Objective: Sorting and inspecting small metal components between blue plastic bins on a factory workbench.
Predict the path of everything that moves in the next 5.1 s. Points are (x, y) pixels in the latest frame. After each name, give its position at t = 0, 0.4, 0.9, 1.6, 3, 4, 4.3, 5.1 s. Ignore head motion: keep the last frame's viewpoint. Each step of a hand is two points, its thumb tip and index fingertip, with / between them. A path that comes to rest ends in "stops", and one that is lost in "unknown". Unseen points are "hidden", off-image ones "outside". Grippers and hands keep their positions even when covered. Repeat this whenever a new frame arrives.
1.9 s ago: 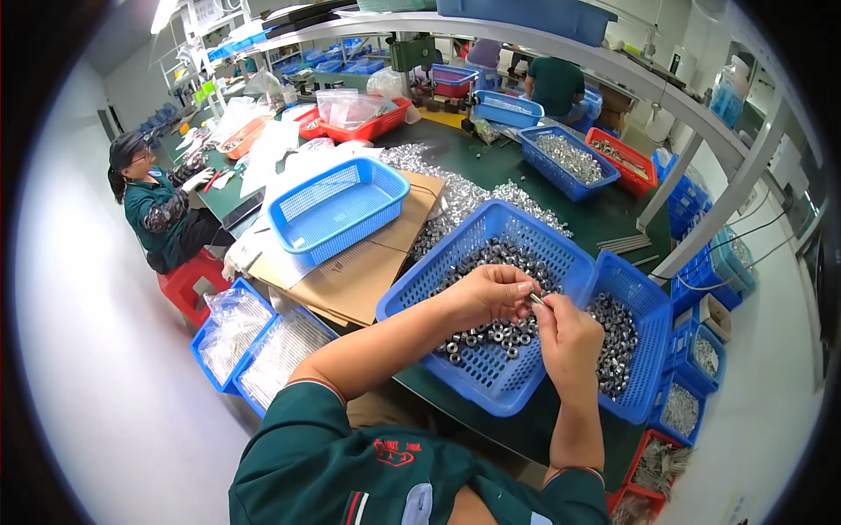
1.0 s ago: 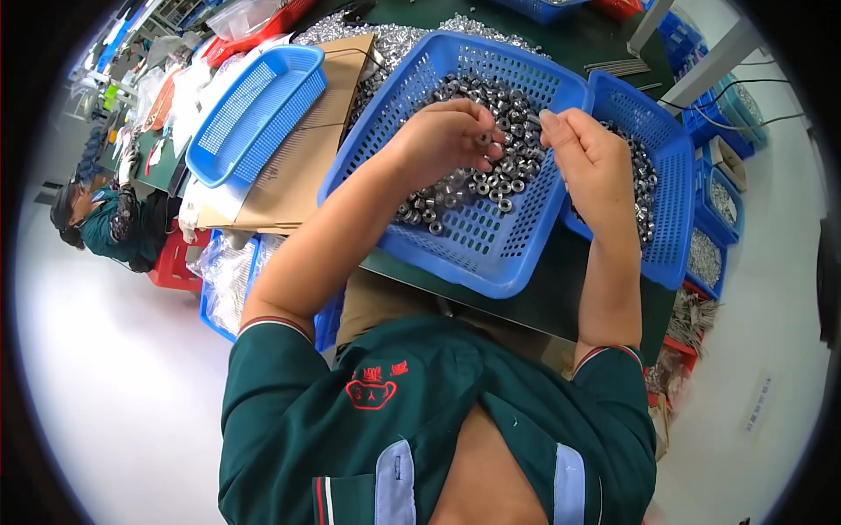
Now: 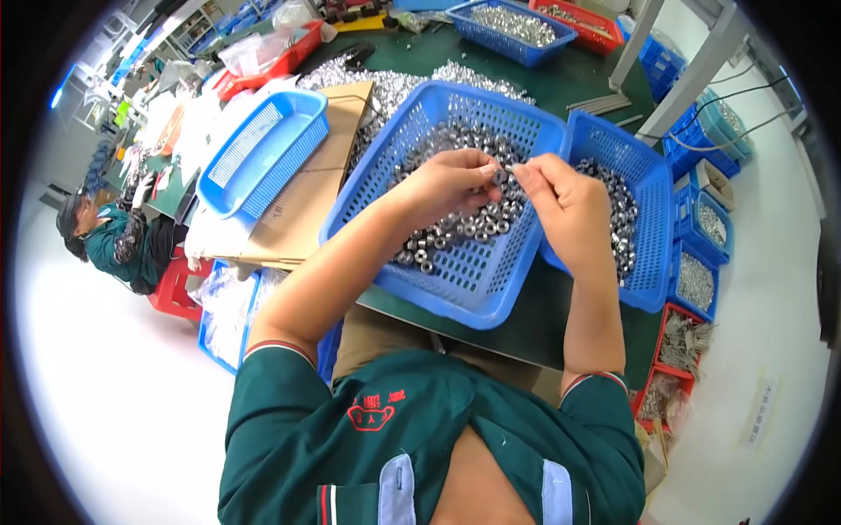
thin metal gauge pins: (510, 169) (501, 172) (494, 172) (499, 164) (488, 180) (453, 281) (478, 253) (495, 189)
handful of metal ring nuts: (499, 176) (493, 175) (485, 173) (450, 195) (478, 185) (596, 214) hidden hidden
left hand: (496, 169)/(501, 177) (489, 159)/(496, 165) (486, 159)/(483, 169) (452, 208)/(463, 202) (482, 178)/(486, 175) (595, 230)/(603, 222) (588, 204)/(597, 203) (433, 214)/(435, 206)
right hand: (522, 170)/(529, 179) (509, 171)/(524, 179) (500, 174)/(514, 182) (505, 166)/(519, 190) (495, 185)/(507, 185) (457, 290)/(493, 281) (483, 264)/(513, 258) (497, 201)/(516, 202)

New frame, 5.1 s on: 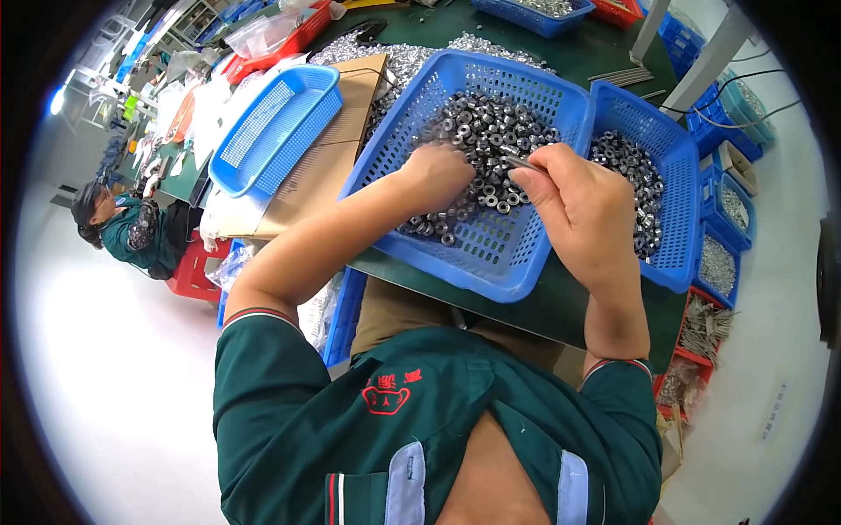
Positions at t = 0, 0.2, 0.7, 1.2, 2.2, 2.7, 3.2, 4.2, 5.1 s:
thin metal gauge pins: (516, 159) (510, 165) (509, 155) (503, 150) (512, 142) (511, 144) (503, 148) (502, 150) (520, 134)
handful of metal ring nuts: hidden (490, 170) (499, 157) (493, 153) hidden hidden hidden (493, 150) (471, 165)
left hand: (453, 189)/(455, 181) (485, 175)/(488, 164) (494, 149)/(505, 146) (489, 146)/(495, 147) (479, 205)/(482, 204) (476, 206)/(481, 197) (484, 215)/(490, 211) (486, 140)/(499, 144) (487, 149)/(493, 154)
right hand: (519, 172)/(539, 173) (518, 175)/(533, 173) (516, 165)/(531, 169) (504, 156)/(518, 169) (517, 144)/(534, 165) (515, 147)/(536, 168) (512, 151)/(534, 172) (511, 156)/(527, 165) (522, 137)/(527, 163)

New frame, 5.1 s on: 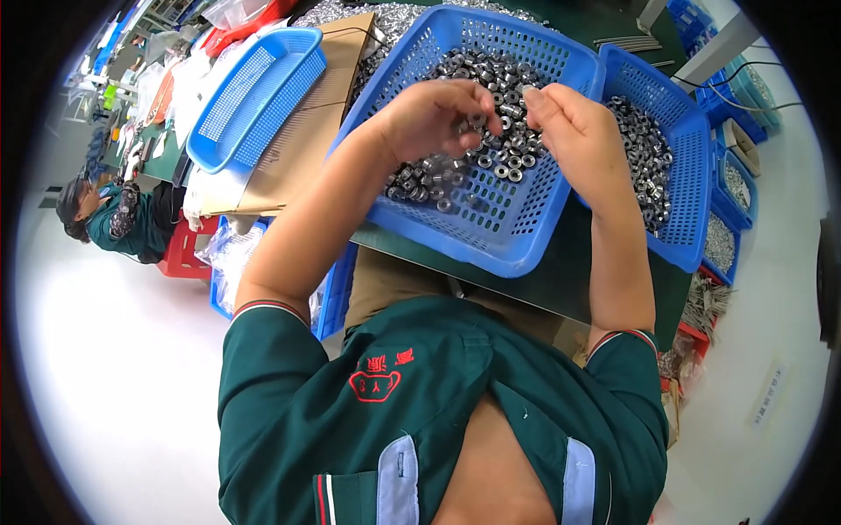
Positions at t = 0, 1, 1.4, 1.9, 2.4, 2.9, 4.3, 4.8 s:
thin metal gauge pins: (526, 91) (510, 103) (500, 113) (485, 107) (519, 149) (592, 149) (525, 124) (520, 97)
handful of metal ring nuts: (470, 123) (489, 103) (492, 111) (479, 103) hidden hidden hidden hidden
left hand: (488, 106)/(495, 112) (486, 87)/(508, 93) (487, 94)/(490, 103) (476, 90)/(471, 94) (626, 146)/(627, 137) (640, 129)/(650, 131) (516, 152)/(514, 150) (502, 69)/(495, 77)
right hand: (528, 94)/(533, 122) (514, 108)/(523, 116) (508, 122)/(520, 129) (485, 111)/(500, 129) (528, 164)/(558, 170) (592, 171)/(611, 167) (530, 135)/(545, 133) (530, 107)/(538, 111)

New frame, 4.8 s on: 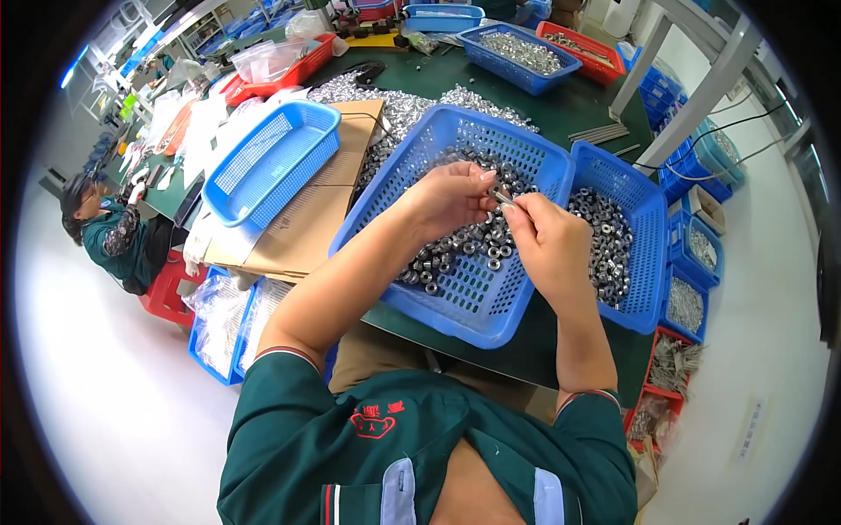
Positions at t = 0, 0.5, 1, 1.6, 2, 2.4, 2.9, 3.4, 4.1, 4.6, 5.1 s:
thin metal gauge pins: (503, 198) (499, 202) (518, 184) (513, 198) (513, 194) (502, 198) (522, 192) (504, 202) (521, 188) (515, 192) (512, 190)
handful of metal ring nuts: (490, 190) (491, 197) hidden hidden hidden hidden (490, 200) (494, 198) (464, 191) (474, 200) (485, 209)
left hand: (490, 172)/(484, 178) (495, 182)/(482, 188) (492, 208)/(498, 206) (500, 247)/(496, 243) (482, 267)/(491, 260) (475, 281)/(478, 271) (498, 187)/(509, 191) (493, 183)/(493, 191) (481, 168)/(486, 174) (453, 247)/(457, 242) (476, 252)/(475, 242)
right hand: (511, 207)/(517, 210) (503, 207)/(515, 220) (522, 193)/(515, 210) (516, 202)/(515, 211) (518, 200)/(521, 207) (507, 205)/(514, 209) (525, 196)/(528, 200) (508, 208)/(520, 215) (522, 191)/(515, 215) (516, 198)/(510, 215) (517, 196)/(517, 209)

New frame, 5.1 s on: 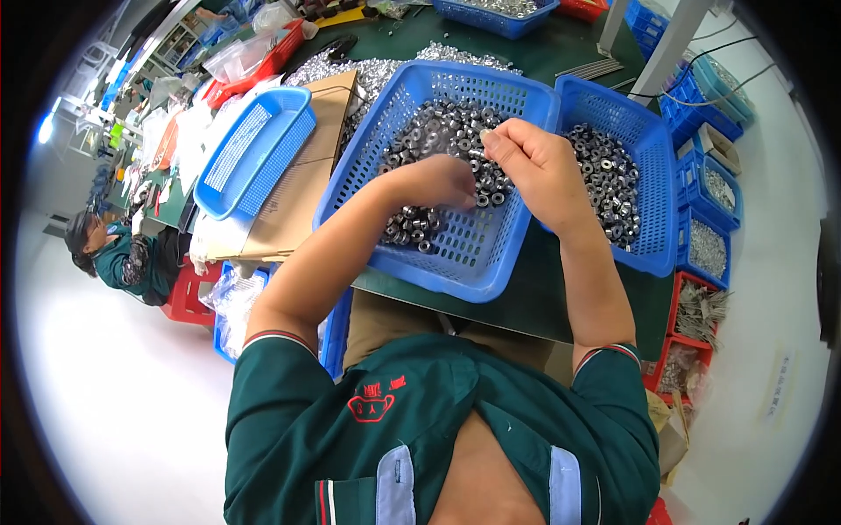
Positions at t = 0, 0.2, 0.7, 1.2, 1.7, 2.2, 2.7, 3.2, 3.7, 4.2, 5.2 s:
thin metal gauge pins: (484, 133) (480, 144) (474, 147) (481, 140) (494, 127) (489, 129) (469, 147) (477, 143) (462, 142) (472, 189) (491, 164)
handful of metal ring nuts: (464, 159) (469, 162) (465, 146) (470, 144) (461, 147) (451, 149) (442, 152) (467, 137) hidden hidden hidden
left hand: (468, 206)/(467, 196) (467, 157)/(475, 157) (461, 134)/(472, 141) (464, 131)/(474, 135) (469, 197)/(466, 192) (469, 204)/(463, 198) (456, 132)/(464, 135) (459, 132)/(462, 134) (450, 127)/(452, 134) (592, 154)/(589, 148) (437, 197)/(433, 193)
right hand: (488, 137)/(494, 152) (487, 142)/(493, 155) (482, 150)/(492, 153) (482, 143)/(486, 163) (498, 129)/(498, 159) (490, 135)/(495, 149) (479, 151)/(487, 155) (482, 142)/(482, 159) (471, 155)/(477, 159) (477, 206)/(509, 205) (497, 176)/(507, 169)

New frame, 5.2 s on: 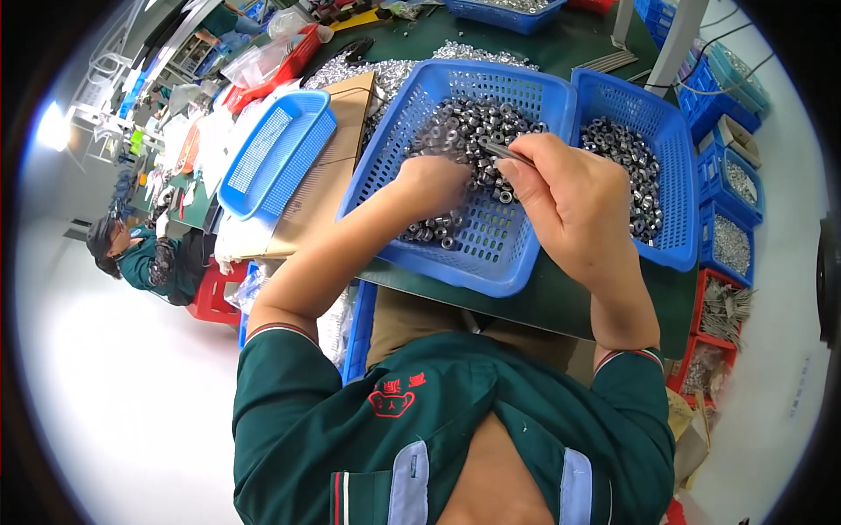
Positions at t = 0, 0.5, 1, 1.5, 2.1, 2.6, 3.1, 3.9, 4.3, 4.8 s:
thin metal gauge pins: (506, 152) (492, 146) (488, 142) (486, 144) (495, 133) (486, 140) (484, 149) (508, 120) (490, 135) (487, 133)
handful of metal ring nuts: hidden (477, 145) (479, 140) (477, 147) (476, 142) (474, 138) (476, 149) (450, 146) hidden hidden
left hand: (460, 191)/(456, 187) (477, 131)/(483, 140) (471, 126)/(479, 133) (470, 138)/(476, 137) (467, 206)/(468, 189) (467, 130)/(477, 134) (470, 134)/(473, 146) (456, 127)/(466, 132) (450, 210)/(465, 204) (482, 183)/(479, 184)
right hand: (512, 164)/(522, 157) (502, 154)/(514, 154) (492, 150)/(505, 150) (491, 146)/(495, 171) (497, 137)/(501, 160) (496, 145)/(508, 155) (489, 155)/(501, 155) (506, 125)/(509, 155) (491, 141)/(501, 164) (491, 138)/(502, 159)

